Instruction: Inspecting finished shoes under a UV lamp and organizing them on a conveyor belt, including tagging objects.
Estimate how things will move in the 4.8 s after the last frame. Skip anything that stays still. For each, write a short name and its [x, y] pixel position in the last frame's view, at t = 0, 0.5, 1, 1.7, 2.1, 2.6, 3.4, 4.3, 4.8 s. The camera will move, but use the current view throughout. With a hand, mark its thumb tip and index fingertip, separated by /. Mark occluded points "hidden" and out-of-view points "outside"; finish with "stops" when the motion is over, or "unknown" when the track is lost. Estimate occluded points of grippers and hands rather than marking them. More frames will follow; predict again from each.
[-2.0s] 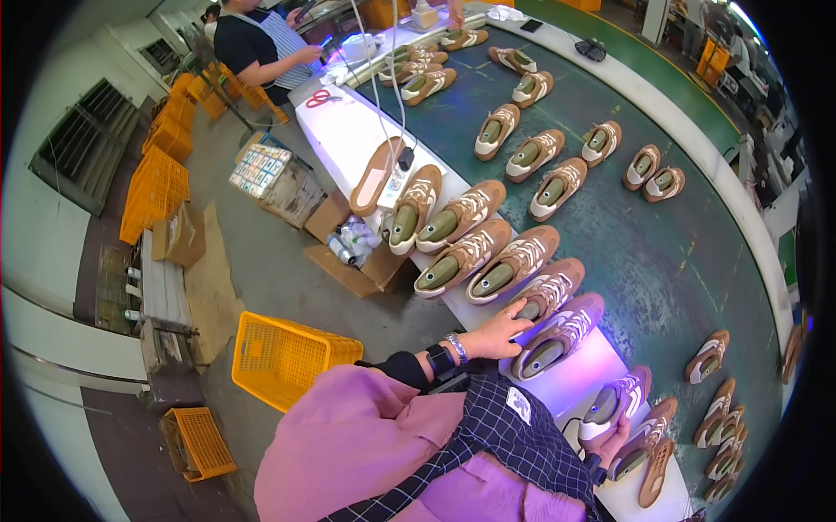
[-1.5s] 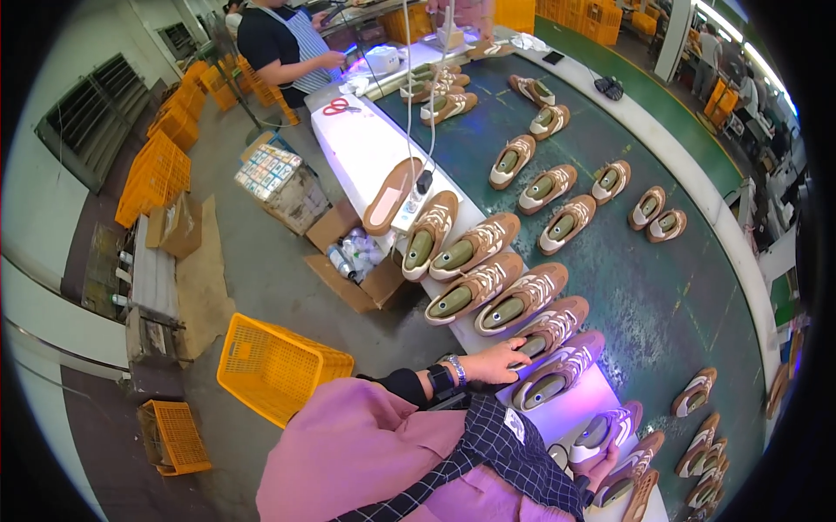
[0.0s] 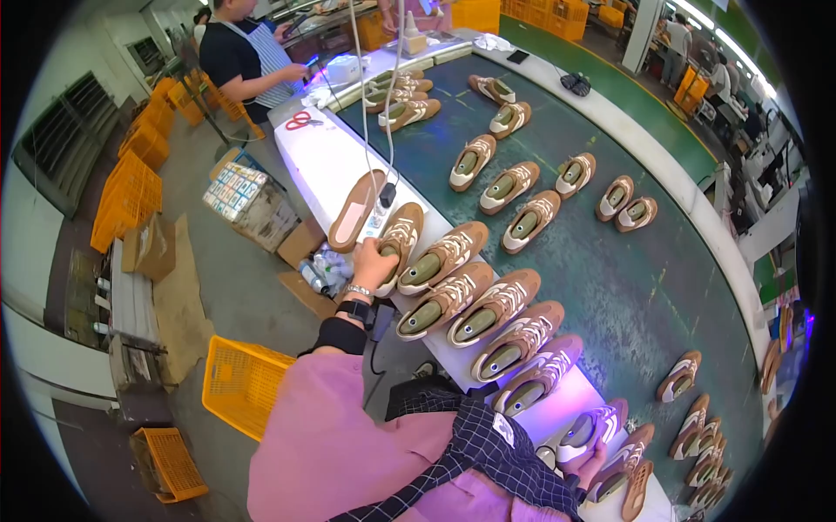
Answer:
brown sneaker with white stripes: [397, 245] [381, 243] [540, 307] [638, 403] [615, 392] [604, 352] [600, 359] stops
brown sneaker with white stripes: [593, 431] [595, 433] [633, 407] [656, 431] [654, 426] [672, 433] [664, 435] stops
left hand: [398, 258]/[381, 243] [371, 265]/[372, 251] [501, 344]/[521, 300] [614, 429]/[629, 375] [609, 387]/[621, 365] [600, 346]/[607, 335] [598, 352]/[602, 343] [596, 351]/[599, 346] [594, 350]/[597, 348]
right hand: [602, 439]/[592, 421] [604, 443]/[594, 426] [616, 443]/[613, 409] [628, 448]/[623, 420] [634, 438]/[623, 418] [658, 436]/[658, 414] [651, 435]/[647, 417] stops

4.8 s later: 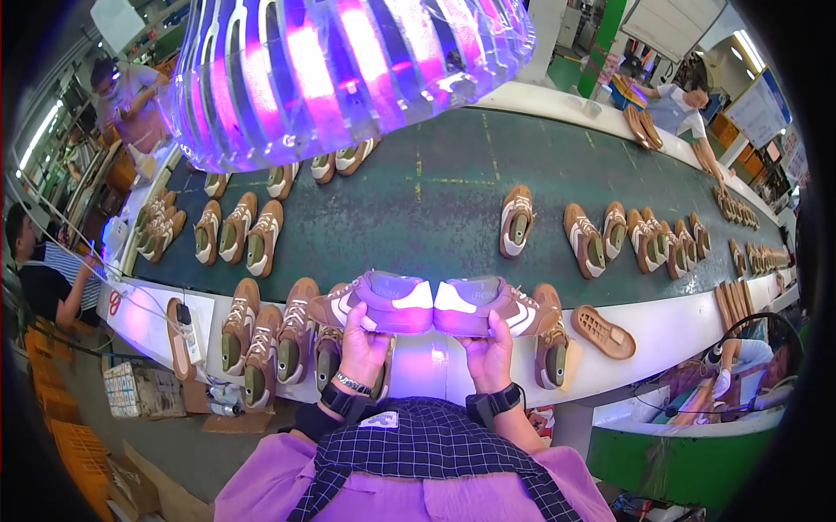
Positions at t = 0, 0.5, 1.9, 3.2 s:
brown sneaker with white stripes: [374, 303] [366, 304] [349, 234] [349, 234]
brown sneaker with white stripes: [496, 308] [501, 308] [439, 174] [434, 161]
left hand: [362, 301]/[370, 295] [360, 304]/[366, 290] [394, 296]/[402, 283] [459, 437]/[451, 395]
right hand: [495, 313]/[483, 299] [501, 317]/[488, 301] [470, 183]/[448, 180] outside

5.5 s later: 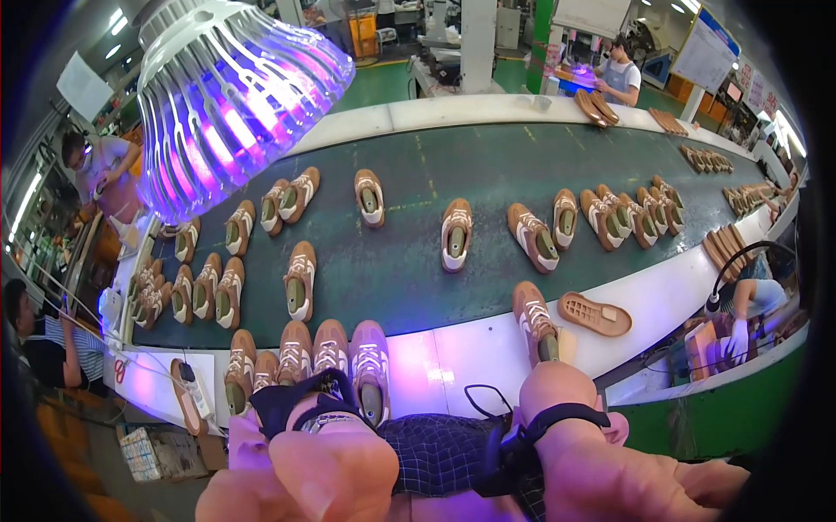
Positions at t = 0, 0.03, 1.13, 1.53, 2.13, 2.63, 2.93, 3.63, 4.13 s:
brown sneaker with white stripes: [456, 234] [456, 234] [456, 234] [456, 234] [458, 251] [421, 318] [409, 323] [367, 334] [394, 332]
brown sneaker with white stripes: [536, 324] [536, 324] [536, 324] [536, 324] [536, 324] [549, 325] [552, 325] [422, 305] [452, 326]

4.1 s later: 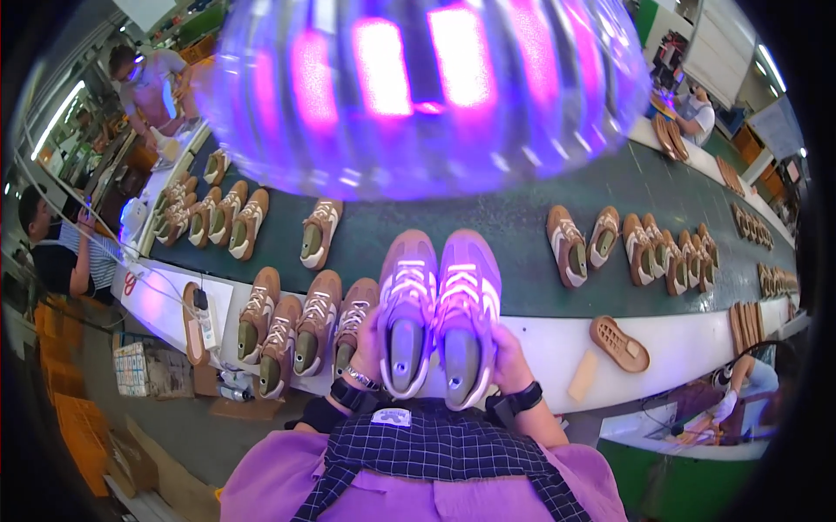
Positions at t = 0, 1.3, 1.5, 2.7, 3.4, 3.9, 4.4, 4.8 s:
brown sneaker with white stripes: [406, 311] [408, 297] [409, 296] [402, 296] [421, 315] [455, 354] [444, 367] [444, 367]
brown sneaker with white stripes: [466, 317] [524, 311] [525, 311] [535, 311] [532, 319] [515, 353] [510, 361] [509, 358]
left hand: [377, 304]/[408, 298] [383, 288]/[399, 276] [385, 288]/[400, 276] [383, 288]/[397, 278] [400, 301]/[415, 294] [442, 339]/[466, 340] [413, 369]/[424, 360] [367, 361]/[342, 339]
right hand: [490, 321]/[464, 315] [531, 317]/[523, 301] [530, 317]/[522, 301] [531, 319]/[531, 300] [542, 327]/[531, 311] [530, 357]/[507, 347] [525, 362]/[501, 355] [526, 358]/[501, 351]

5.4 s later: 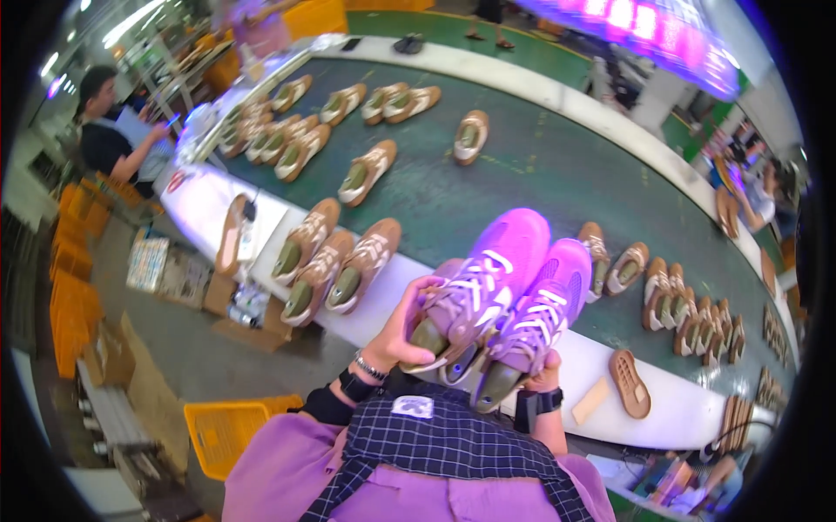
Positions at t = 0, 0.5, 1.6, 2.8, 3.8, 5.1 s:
brown sneaker with white stripes: [537, 322] [545, 330] [573, 312] [573, 315] [576, 318] [586, 380]
brown sneaker with white stripes: [478, 287] [509, 312] hidden [484, 261] [485, 267] [419, 297]
left hand: [432, 358]/[438, 278] [470, 304]/[495, 299] unknown
right hand: [550, 356]/[526, 321] [567, 340]/[538, 322] [578, 318]/[572, 302] [576, 320]/[569, 305] [579, 324]/[572, 308] [560, 432]/[554, 423]

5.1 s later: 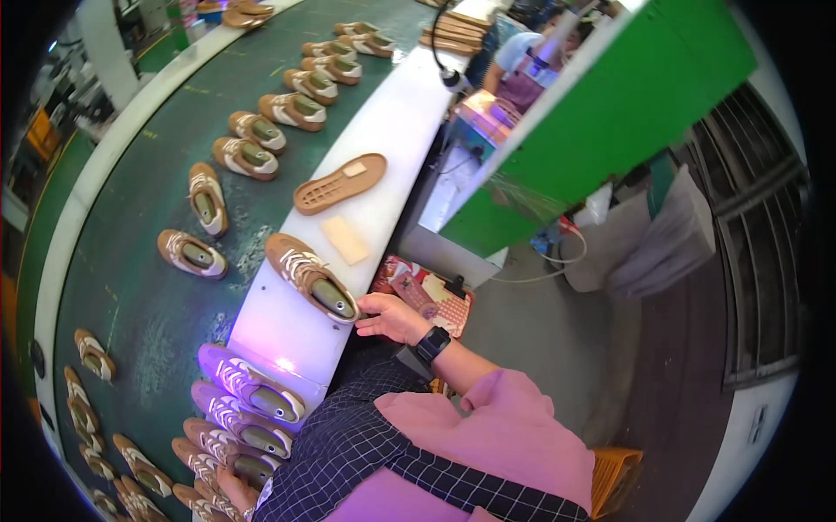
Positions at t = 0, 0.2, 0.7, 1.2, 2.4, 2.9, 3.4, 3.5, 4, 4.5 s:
brown sneaker with white stripes: [227, 450] [205, 440] [205, 440] [205, 440] [205, 440] [205, 440] [205, 440] [205, 440] [205, 440] hidden
black cord loops with blue tags: [543, 238] [543, 238] [545, 239] [543, 239] [397, 261] [263, 325] [274, 328] [274, 329] [231, 339] [213, 319]
left hand: [229, 463]/[225, 453] [204, 450]/[193, 441] [200, 400]/[193, 382] [220, 392]/[216, 375] [268, 352]/[261, 319] [265, 342]/[270, 333] [275, 347]/[281, 345] [275, 347]/[281, 345] [203, 304]/[212, 300] [197, 304]/[203, 272]
right hand: [362, 298]/[354, 300] [417, 291]/[417, 287] [551, 237]/[554, 242] [563, 228]/[561, 228] [438, 223]/[429, 224] [261, 288]/[261, 292] [287, 306]/[280, 291] [293, 314]/[285, 302] [232, 294]/[225, 285] [179, 289]/[163, 270]

